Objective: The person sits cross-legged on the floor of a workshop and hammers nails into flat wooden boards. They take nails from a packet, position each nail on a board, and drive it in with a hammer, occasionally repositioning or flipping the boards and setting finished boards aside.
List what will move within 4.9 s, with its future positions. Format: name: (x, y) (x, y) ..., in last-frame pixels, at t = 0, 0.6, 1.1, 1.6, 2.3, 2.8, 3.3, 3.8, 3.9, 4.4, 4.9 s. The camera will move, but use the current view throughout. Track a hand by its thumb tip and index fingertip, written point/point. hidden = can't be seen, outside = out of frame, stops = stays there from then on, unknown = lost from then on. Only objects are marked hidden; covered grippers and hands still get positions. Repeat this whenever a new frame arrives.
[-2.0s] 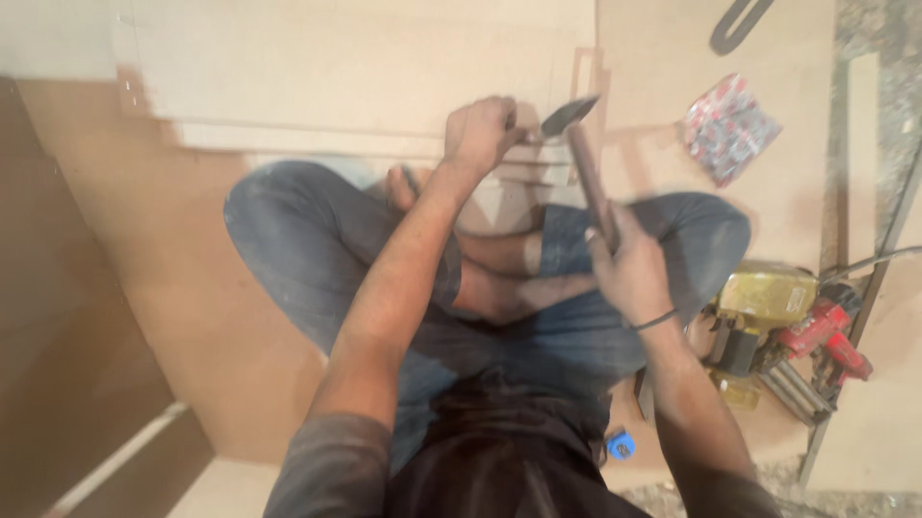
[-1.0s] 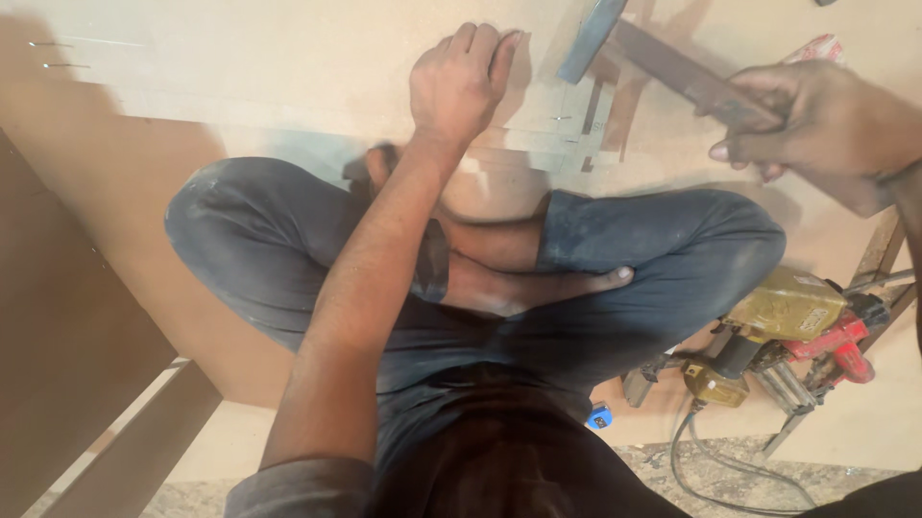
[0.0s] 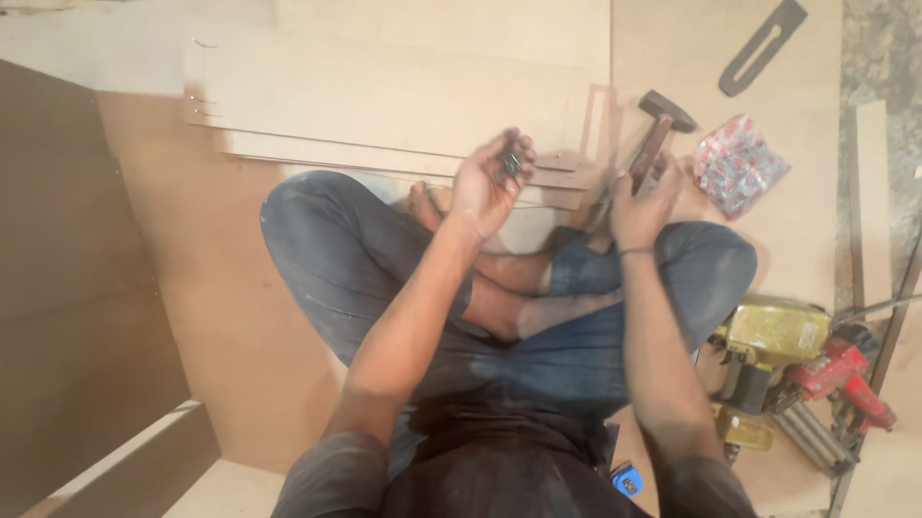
hammer with wooden handle: (648, 151) (631, 157) (631, 157) (631, 157) (631, 157) (631, 157) (631, 157) (629, 163) (641, 159) (644, 179) (592, 168)
handful of small nails: (510, 161) (513, 181) (515, 193) (531, 197) hidden hidden hidden hidden hidden hidden hidden
single small nail: hidden hidden hidden (560, 199) (559, 140) (561, 145) stops
left hand: (498, 141)/(511, 134) (509, 156)/(521, 147) (512, 166)/(525, 168) (553, 188)/(557, 188) (554, 142)/(561, 139) stops
right hand: (628, 167)/(648, 161) (535, 208)/(540, 206) (539, 218)/(543, 215) (569, 200)/(565, 207) (595, 190)/(596, 191) (594, 190)/(594, 192) (605, 189)/(622, 189) (604, 182)/(607, 180) (613, 182)/(616, 183) (608, 250)/(617, 233) (585, 251)/(603, 223)

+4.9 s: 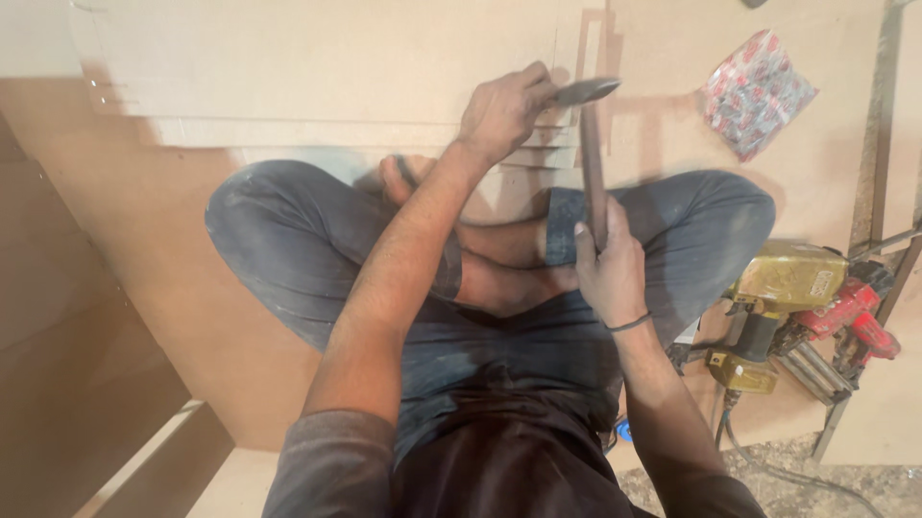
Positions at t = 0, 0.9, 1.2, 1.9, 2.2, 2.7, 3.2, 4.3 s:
hammer with wooden handle: (592, 161) (623, 161) (619, 181) (610, 156) (607, 153) (590, 171) (613, 163) (627, 213)
left hand: (545, 98)/(553, 93) (545, 110)/(551, 95) (547, 107)/(550, 98) (516, 78)/(516, 69) (516, 80)/(516, 69) (517, 79)/(515, 68) (517, 79)/(516, 69) (480, 24)/(488, 24)
right hand: (585, 224)/(603, 189) (592, 225)/(613, 189) (594, 232)/(615, 194) (603, 218)/(630, 178) (600, 215)/(624, 175) (597, 217)/(616, 180) (605, 212)/(623, 178) (590, 214)/(593, 198)

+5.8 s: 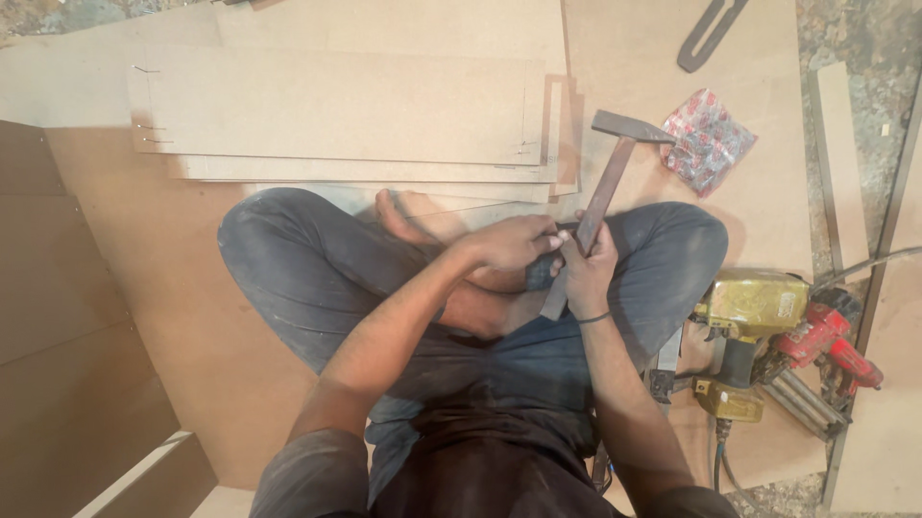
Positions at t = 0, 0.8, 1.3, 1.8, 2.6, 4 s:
hammer with wooden handle: (604, 194) (606, 203) (597, 204) (590, 207) (587, 202) (585, 197)
single small nail: (556, 236) (571, 226) (518, 125) (524, 83) stops
left hand: (554, 236)/(548, 238) (569, 230)/(563, 237) (522, 130)/(527, 124) (522, 87)/(525, 84) stops

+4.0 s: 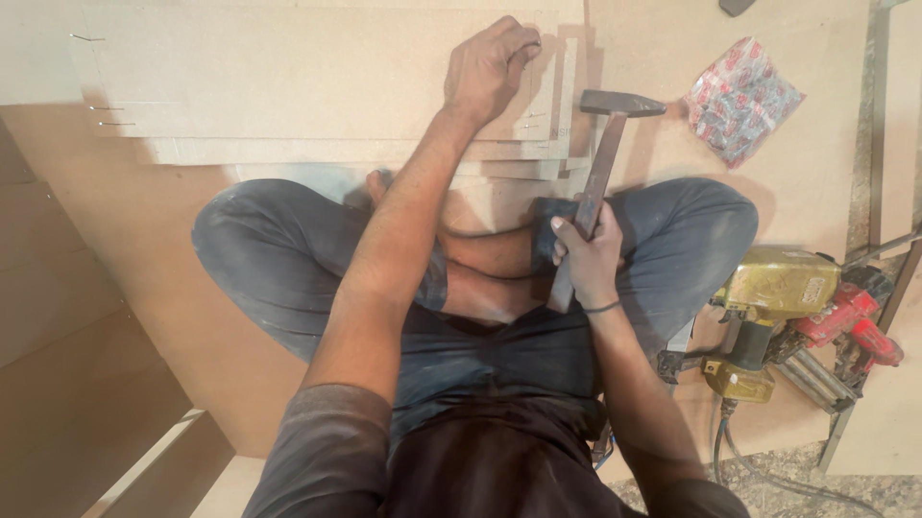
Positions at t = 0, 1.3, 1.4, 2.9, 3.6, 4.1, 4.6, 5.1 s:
hammer with wooden handle: (599, 176) (572, 109) (579, 114) (605, 81) (591, 98) (603, 120) (588, 131) (594, 136)
left hand: (533, 49)/(536, 41) (533, 52)/(539, 42) (533, 53)/(540, 43) (507, 77)/(498, 71) stops
right hand: (557, 219)/(575, 197) (575, 178)/(592, 138) (575, 181)/(591, 142) (586, 172)/(605, 133) (576, 171)/(593, 136) (585, 161)/(579, 146) (574, 163)/(567, 153) (577, 166)/(570, 155)

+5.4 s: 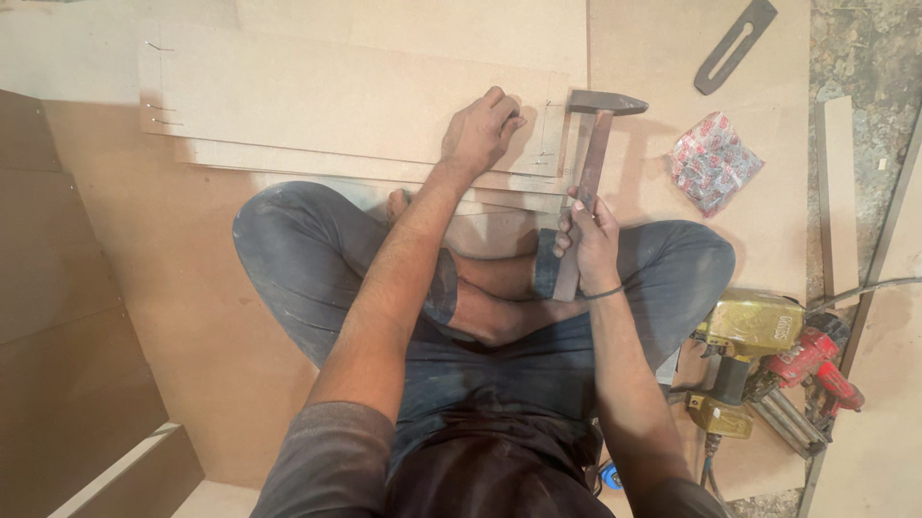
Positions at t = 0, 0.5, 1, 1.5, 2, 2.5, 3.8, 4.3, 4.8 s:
hammer with wooden handle: (591, 173) (637, 152) (615, 149) stops
long MDF board with nails at the ends: (353, 99) (353, 99) (353, 99) (365, 112) (368, 119) (397, 117) (469, 50) (453, 32) outside
left hand: (522, 120)/(515, 112) (523, 118)/(507, 112) (437, 82)/(453, 81) (462, 152)/(479, 159) (480, 159)/(495, 169) (481, 161)/(493, 155) (478, 83)/(478, 127) (477, 62)/(484, 107) outside
right hand: (578, 202)/(570, 194) (627, 164)/(625, 164) (530, 167)/(534, 154) (501, 134)/(508, 130) (551, 140)/(572, 128) (561, 131)/(572, 135) (646, 103)/(653, 80) (649, 50)/(635, 39) outside

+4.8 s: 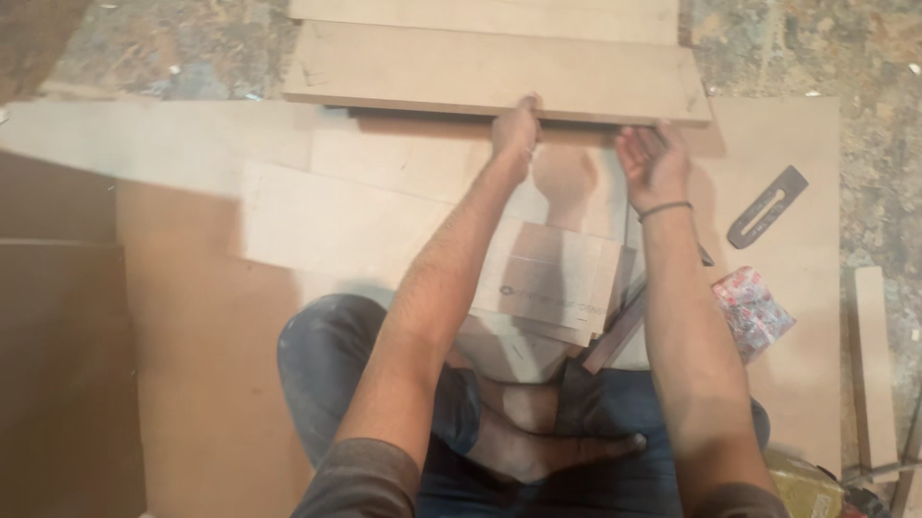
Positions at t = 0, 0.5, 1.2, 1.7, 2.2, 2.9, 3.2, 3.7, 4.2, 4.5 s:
long MDF board with nails at the ends: (493, 72) (484, 27) hidden hidden hidden hidden hidden hidden hidden hidden
handful of small nails: hidden hidden (528, 369) (530, 339) (518, 318) (522, 333) (539, 338) hidden hidden hidden
single small nail: hidden hidden hidden hidden hidden hidden (572, 336) (577, 370) (573, 341) (570, 278)
left hand: (534, 90)/(539, 124) (529, 62)/(529, 94) (527, 339)/(539, 340) (526, 303)/(544, 306) (499, 284)/(516, 306) (519, 308)/(528, 322) (571, 343)/(575, 332) (578, 379)/(582, 371) (578, 347)/(578, 354) (573, 284)/(573, 281)
right hand: (667, 114)/(653, 114) (630, 262)/(631, 251) (552, 324)/(611, 260) (575, 329)/(590, 318) (551, 344)/(561, 336) (526, 343)/(531, 338) (570, 348)/(581, 343) (583, 372)/(590, 360) (602, 336)/(608, 334) (625, 308)/(635, 306)

